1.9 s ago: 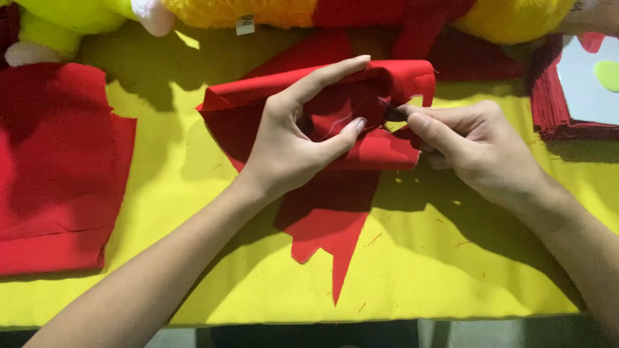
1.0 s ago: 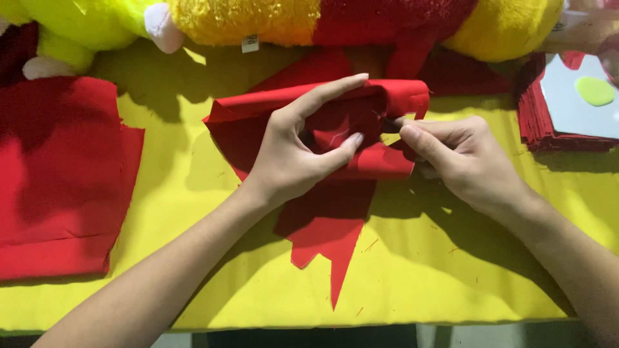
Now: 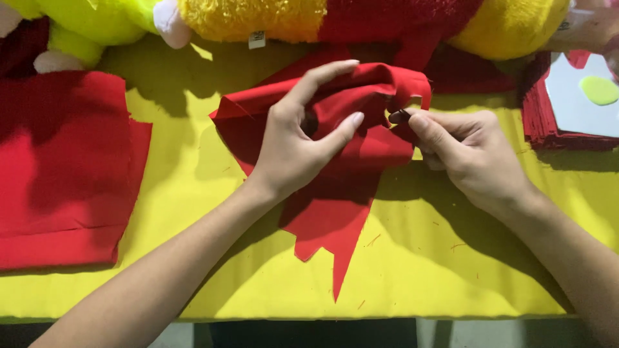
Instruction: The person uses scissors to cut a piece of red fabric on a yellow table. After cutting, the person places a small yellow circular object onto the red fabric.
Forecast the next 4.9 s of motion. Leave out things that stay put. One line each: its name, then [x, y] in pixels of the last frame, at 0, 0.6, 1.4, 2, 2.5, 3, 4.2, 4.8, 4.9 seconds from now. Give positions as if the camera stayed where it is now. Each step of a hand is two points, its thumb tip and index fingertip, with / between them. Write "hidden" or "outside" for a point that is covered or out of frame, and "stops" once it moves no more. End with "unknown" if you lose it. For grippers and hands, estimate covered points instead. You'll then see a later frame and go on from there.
red fabric with chalk lines and jagged edges: [343, 159] [340, 146] [362, 133] [357, 135] [349, 118] [361, 119] [339, 123] stops
small dark thread-snip scissors: [401, 116] [430, 116] [413, 88] [410, 89] [471, 110] [471, 70] [404, 122] [391, 111] [390, 110]
left hand: [361, 116]/[354, 63] [340, 94]/[341, 66] [376, 89]/[381, 59] [361, 86]/[362, 55] [365, 129]/[392, 85] [388, 134]/[384, 47] [356, 106]/[359, 82] [354, 103]/[353, 60] [351, 101]/[351, 56]
right hand: [416, 120]/[393, 127] [419, 122]/[406, 138] [390, 79]/[389, 89] [397, 87]/[392, 106] [418, 86]/[456, 111] [428, 63]/[452, 82] [388, 131]/[362, 134] [400, 110]/[412, 149] [398, 110]/[409, 149]

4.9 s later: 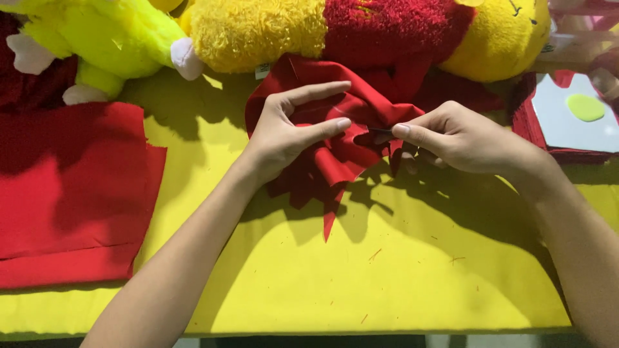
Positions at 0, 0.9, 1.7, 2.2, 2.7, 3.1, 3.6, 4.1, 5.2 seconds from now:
red fabric with chalk lines and jagged edges: [337, 143] [337, 146] [335, 149] [335, 147] [335, 146] [333, 147] [331, 132] stops
small dark thread-snip scissors: [388, 131] [407, 128] [385, 129] [410, 125] [392, 128] [389, 128] [385, 131] [383, 132] [377, 133]
left hand: [350, 125]/[349, 85] [353, 131]/[351, 83] [355, 136]/[357, 90] [352, 133]/[354, 88] [351, 132]/[353, 86] [352, 132]/[355, 86] [354, 143]/[360, 97] stops
right hand: [395, 131]/[407, 167] [413, 125]/[389, 141] [389, 130]/[428, 157] [415, 119]/[405, 146] [403, 127]/[378, 131] [402, 128]/[397, 154] [392, 133]/[401, 160] [390, 135]/[396, 157] [385, 138]/[387, 152]

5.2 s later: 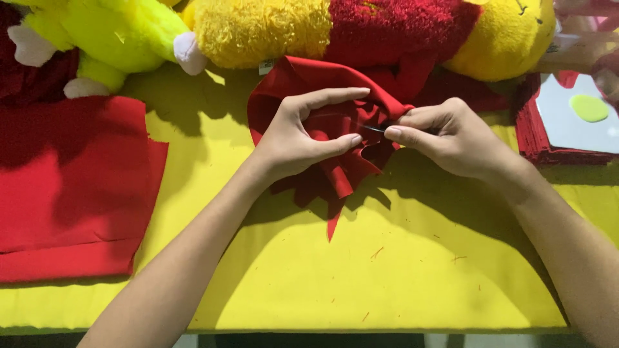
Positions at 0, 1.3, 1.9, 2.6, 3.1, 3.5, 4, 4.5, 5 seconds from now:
small dark thread-snip scissors: [380, 130] [375, 129] [374, 129] [367, 127] [364, 123] stops
left hand: [361, 140]/[366, 93] [364, 143]/[371, 85] [364, 143]/[371, 85] [363, 141]/[372, 84] [364, 139]/[372, 77] [367, 136]/[368, 71] stops
right hand: [388, 136]/[390, 150] [386, 135]/[409, 159] [381, 137]/[408, 161] [377, 134]/[397, 162] [373, 130]/[394, 165] [375, 123]/[401, 163] [371, 125]/[400, 165] [368, 125]/[393, 165] [370, 128]/[390, 165]

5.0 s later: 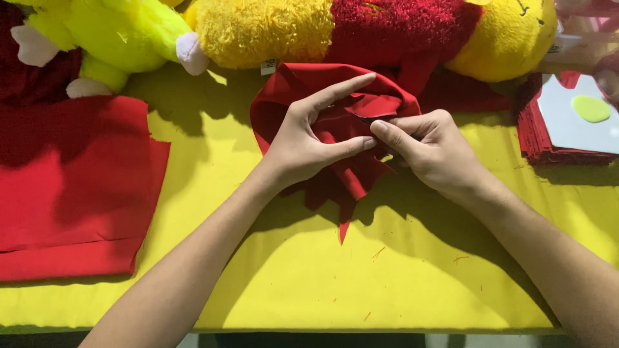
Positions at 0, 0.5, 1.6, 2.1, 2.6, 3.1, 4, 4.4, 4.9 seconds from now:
red fabric with chalk lines and jagged edges: [339, 130] [341, 138] [340, 147] [337, 152] stops
small dark thread-snip scissors: [367, 122] [383, 104] [375, 137] [374, 143] [371, 143] [370, 146] [367, 144] [364, 144] [362, 146]
left hand: [373, 141]/[371, 71] [358, 115]/[355, 65] [354, 168]/[375, 114] [352, 175]/[375, 121] [356, 177]/[377, 119] [355, 179]/[379, 122] [359, 177]/[380, 118] [363, 176]/[383, 115] [366, 178]/[387, 117]
right hand: [371, 127]/[392, 165] [389, 110]/[377, 130] [378, 138]/[422, 164] [378, 147]/[427, 163] [376, 148]/[419, 161] [374, 150]/[416, 165] [371, 148]/[384, 175] [369, 149]/[373, 170] [367, 150]/[393, 174]

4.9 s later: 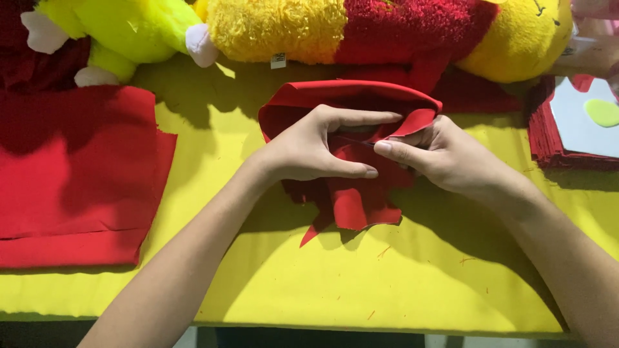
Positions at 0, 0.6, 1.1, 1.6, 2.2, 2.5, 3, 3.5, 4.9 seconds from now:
red fabric with chalk lines and jagged edges: [350, 153] [351, 153] [361, 151] [356, 150] [357, 144] stops
small dark thread-snip scissors: [371, 144] [370, 143] [395, 119] [387, 125] [382, 126] [381, 126] [389, 128] [389, 128] [395, 135]
left hand: [376, 176]/[399, 115] [378, 180]/[401, 113] [365, 140]/[367, 97] [360, 131]/[365, 107] [362, 127]/[356, 97] [364, 125]/[355, 95] [364, 127]/[356, 96] [364, 128]/[356, 95] [358, 126]/[361, 81]
right hand: [376, 148]/[402, 173] [377, 145]/[396, 173] [399, 116]/[417, 153] [394, 129]/[417, 159] [389, 134]/[386, 145] [386, 133]/[377, 128] [383, 132]/[388, 148] [386, 134]/[377, 128] [374, 143]/[369, 119]

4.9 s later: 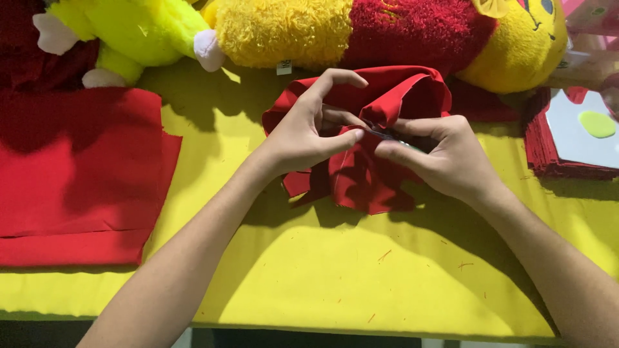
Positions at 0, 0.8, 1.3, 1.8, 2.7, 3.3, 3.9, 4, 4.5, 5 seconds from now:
red fabric with chalk lines and jagged edges: [363, 147] [381, 126] [381, 126] [371, 123] [368, 137] [366, 137] stops
small dark thread-snip scissors: [398, 142] [486, 127] [478, 141] [424, 161] [412, 166] [410, 162] [410, 162] [410, 162] [412, 160] [407, 162]
left hand: [362, 133]/[366, 89] [343, 65]/[329, 151] [386, 102]/[400, 122] [372, 149]/[369, 86] [369, 161]/[374, 127] [368, 161]/[373, 114] [368, 162]/[374, 116] [368, 162]/[372, 115] [371, 160]/[373, 114] [371, 159]/[374, 119]
right hand: [377, 150]/[372, 126] [437, 142]/[450, 129] [432, 141]/[428, 146] [387, 170]/[391, 167] [415, 173]/[397, 154] [412, 166]/[405, 176] [411, 168]/[402, 174] [412, 167]/[401, 172] [411, 166]/[396, 162] [413, 166]/[426, 201]

